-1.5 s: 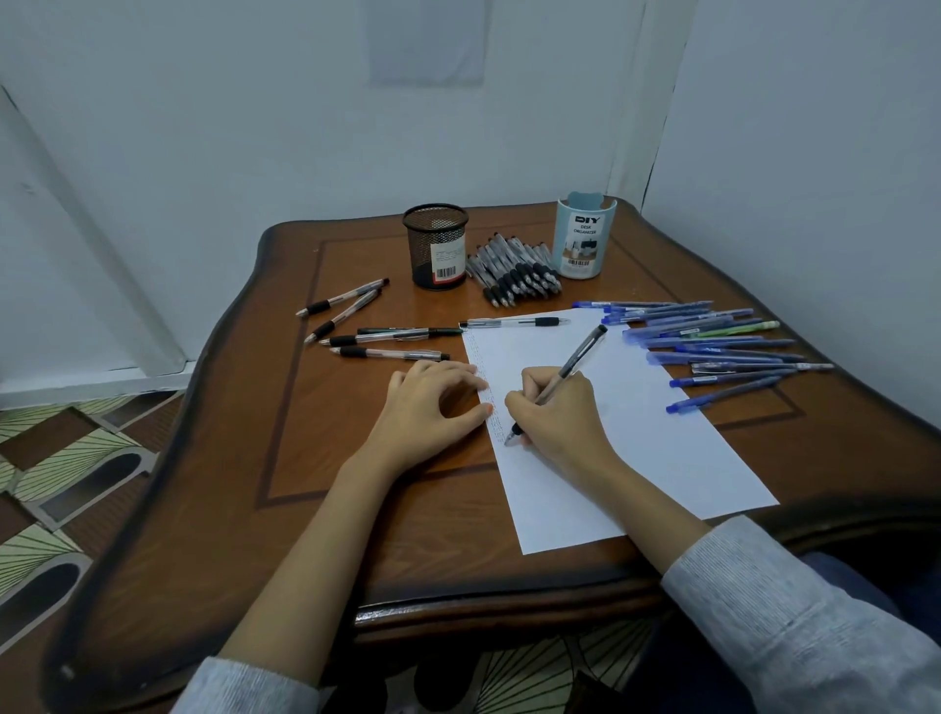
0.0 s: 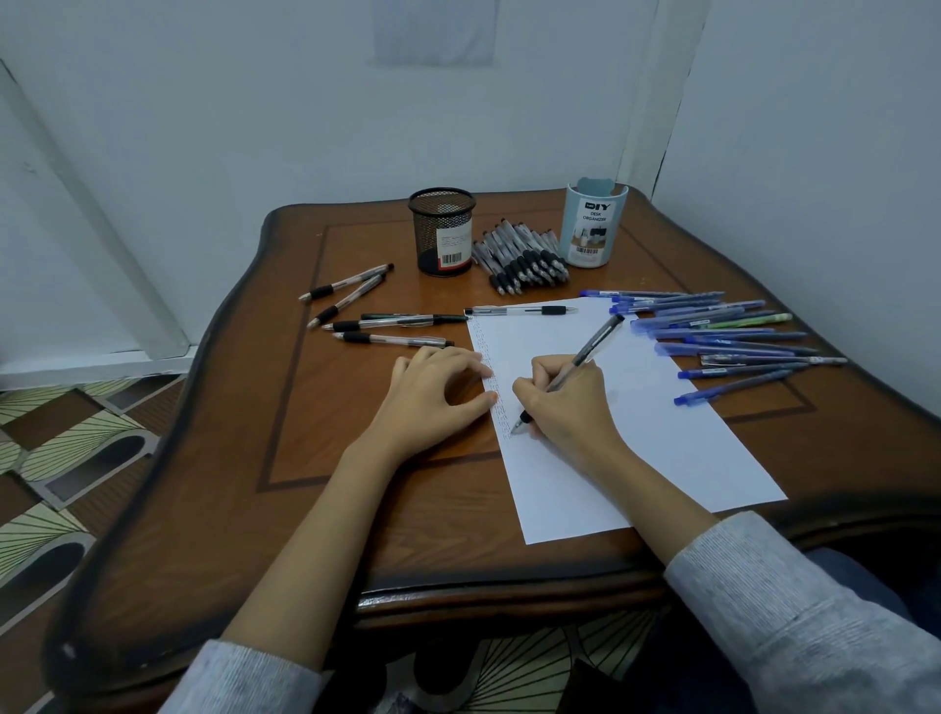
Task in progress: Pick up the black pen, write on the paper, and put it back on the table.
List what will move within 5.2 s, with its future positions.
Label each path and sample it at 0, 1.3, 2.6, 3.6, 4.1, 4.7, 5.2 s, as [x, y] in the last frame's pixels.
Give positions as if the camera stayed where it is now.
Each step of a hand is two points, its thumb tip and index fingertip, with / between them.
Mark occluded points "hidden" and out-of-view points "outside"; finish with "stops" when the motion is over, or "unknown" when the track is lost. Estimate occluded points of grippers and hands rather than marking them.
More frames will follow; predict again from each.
clear pen with black grip: [569, 369] [532, 284] hidden [508, 302] stops
solid black pen: [415, 318] [415, 318] [417, 310] [564, 365] [553, 379] [573, 364] [323, 426]
left hand: [496, 389]/[496, 371] [493, 382]/[493, 363] [495, 381]/[492, 362] [499, 391]/[499, 372] [501, 390]/[499, 369] [487, 378]/[494, 370] [212, 344]/[231, 338]
right hand: [520, 380]/[532, 403] [541, 276]/[540, 261] [450, 313]/[447, 303] [497, 354]/[526, 399] [513, 387]/[526, 410] [528, 352]/[531, 392] [304, 381]/[304, 402]

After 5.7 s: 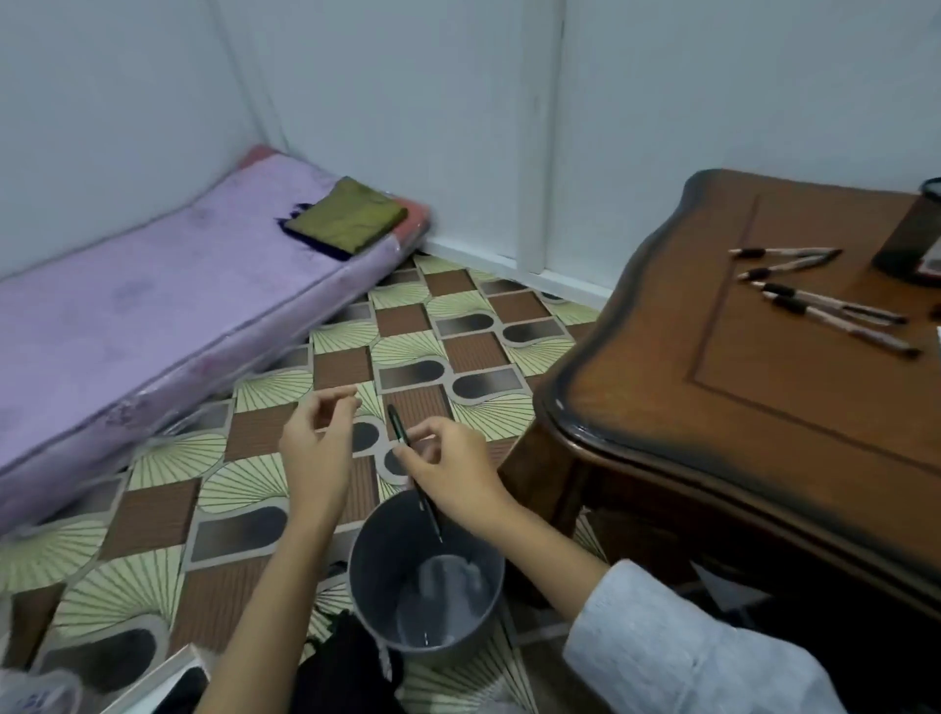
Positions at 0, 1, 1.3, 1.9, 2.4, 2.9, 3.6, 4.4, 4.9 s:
solid black pen: [416, 474] [436, 600] hidden hidden hidden hidden hidden hidden hidden
clear pen with black grip: [841, 324] [841, 324] [841, 324] [841, 325] outside outside outside outside outside
left hand: [350, 397]/[362, 390] [457, 337]/[463, 328] [613, 300]/[626, 288] [857, 322]/[871, 316] [913, 350]/[927, 348] outside outside stops
right hand: [394, 440]/[402, 436] [513, 334]/[493, 331] [707, 296]/[679, 297] [872, 344]/[882, 334] outside outside outside outside outside

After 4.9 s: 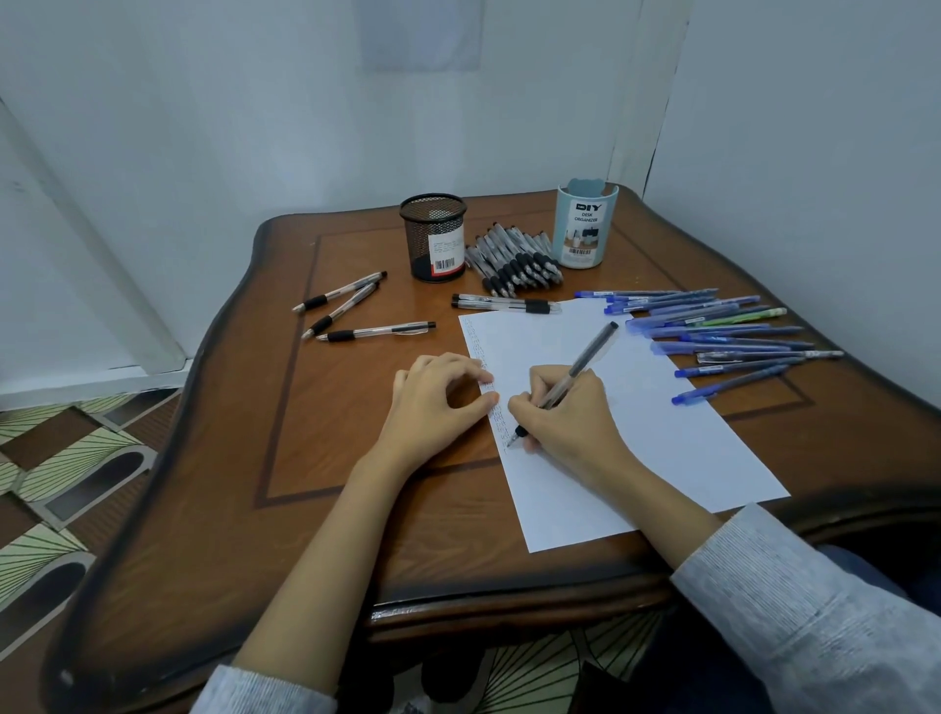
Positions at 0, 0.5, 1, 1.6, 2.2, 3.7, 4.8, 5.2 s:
clear pen with black grip: [563, 383] [564, 385] [564, 384] [568, 385] [563, 386] [494, 287] [501, 293] [501, 293]
clear pen with black grip: [375, 331] [375, 331] [375, 331] [375, 331] [375, 331] [375, 331] [390, 319] [549, 280]
left hand: [496, 387]/[496, 375] [496, 387]/[496, 375] [497, 389]/[497, 376] [476, 373]/[491, 368] [470, 374]/[493, 362] [482, 354]/[483, 351] [422, 375]/[413, 359] [421, 374]/[419, 361]
right hand: [516, 396]/[542, 415] [518, 398]/[541, 415] [520, 396]/[542, 414] [557, 331]/[527, 351] [554, 352]/[510, 358] [520, 288]/[514, 280] [425, 310]/[419, 306] [559, 204]/[535, 220]

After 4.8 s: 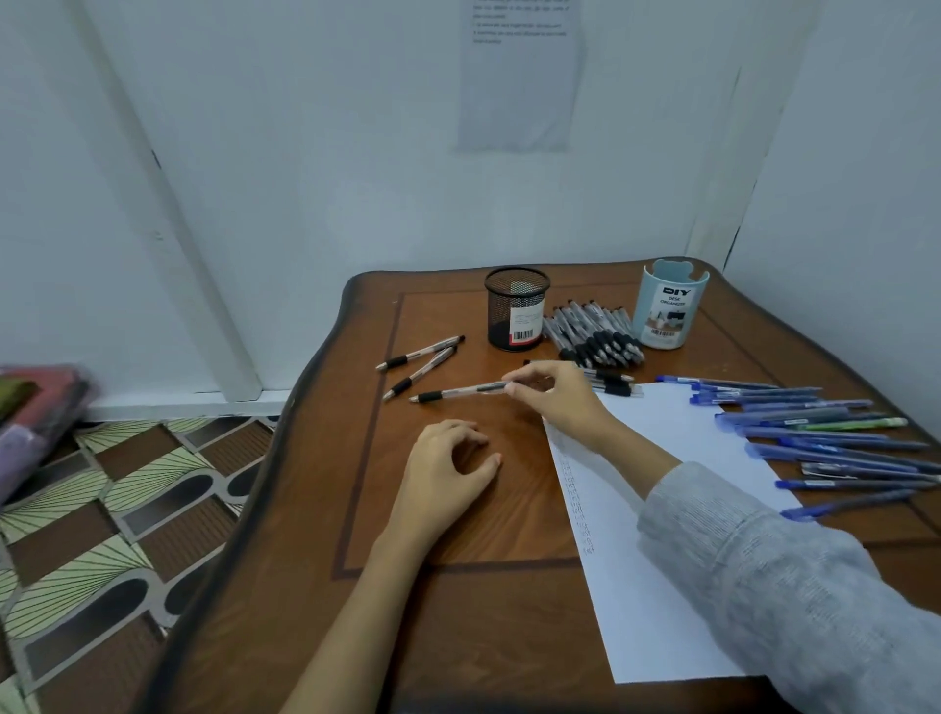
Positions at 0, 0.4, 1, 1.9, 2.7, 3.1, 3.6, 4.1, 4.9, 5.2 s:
clear pen with black grip: [470, 390] [642, 373] [680, 461] [673, 500] [672, 503] [673, 500] [671, 498] [671, 497] [643, 498] [619, 390]
left hand: [499, 452]/[491, 434] [499, 452]/[497, 437] [598, 581]/[590, 499] [623, 601]/[600, 504] [622, 602]/[597, 502] [623, 601]/[597, 503] [621, 602]/[599, 503] [576, 523]/[586, 492] [554, 447]/[567, 435] [565, 450]/[565, 430]
right hand: [505, 384]/[500, 379] [656, 297]/[630, 311] [652, 396]/[608, 421] [585, 475]/[629, 521] [614, 500]/[642, 533] [616, 499]/[643, 532] [618, 497]/[642, 531] [663, 434]/[629, 452] [641, 452]/[614, 442] [615, 397]/[601, 388]

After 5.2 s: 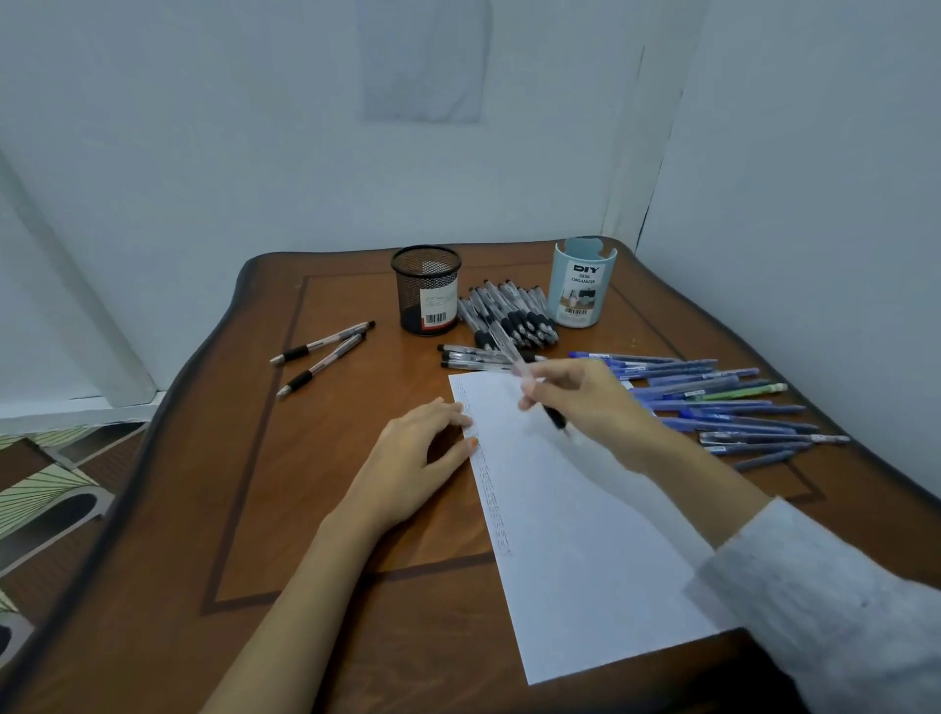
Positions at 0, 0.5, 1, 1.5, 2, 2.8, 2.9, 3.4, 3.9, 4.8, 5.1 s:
clear pen with black grip: [525, 372] [489, 315] hidden hidden hidden hidden hidden hidden hidden hidden hidden
clear pen with black grip: [321, 365] [321, 365] [321, 365] [321, 365] [321, 369] [486, 330] [509, 338] [584, 407] [582, 471] [570, 488] [570, 490]
left hand: [474, 439]/[476, 417] [481, 439]/[481, 409] [477, 440]/[478, 414] [315, 387]/[308, 369] [316, 394]/[283, 373] [310, 404]/[306, 398] [320, 416]/[321, 410] [493, 494]/[497, 478] [531, 590]/[512, 499] [529, 592]/[498, 485] [530, 591]/[500, 486]
right hand: [522, 380]/[509, 371] [487, 304]/[493, 309] [521, 333]/[509, 335] [435, 352]/[424, 356] [347, 348]/[332, 339] [480, 266]/[451, 295] [505, 254]/[490, 318] [570, 303]/[588, 381] [546, 415]/[516, 479] [525, 483]/[544, 518] [524, 484]/[541, 519]

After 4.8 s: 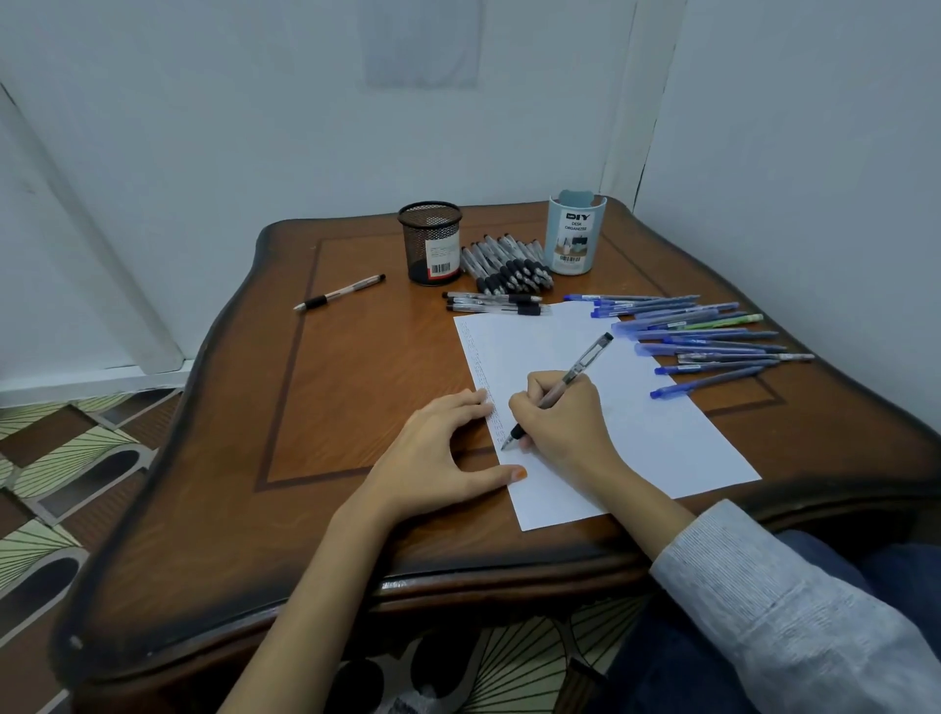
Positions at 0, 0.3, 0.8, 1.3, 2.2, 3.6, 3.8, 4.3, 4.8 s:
clear pen with black grip: [557, 390] [557, 392] [562, 390] [561, 389] [554, 390] [493, 251] hidden hidden hidden
clear pen with black grip: [340, 293] [340, 293] [340, 293] [340, 293] [340, 293] [340, 293] [340, 293] [342, 291] [361, 289]
left hand: [523, 471]/[497, 397] [524, 470]/[499, 397] [524, 470]/[501, 396] [523, 472]/[499, 397] [468, 402]/[487, 394] [484, 361]/[479, 330] stops
right hand: [521, 394]/[536, 418] [519, 395]/[533, 418] [522, 391]/[534, 417] [526, 390]/[538, 415] [550, 345]/[519, 362] [496, 247]/[490, 248] [464, 258]/[455, 257] [383, 278]/[361, 260] [386, 285]/[381, 281]

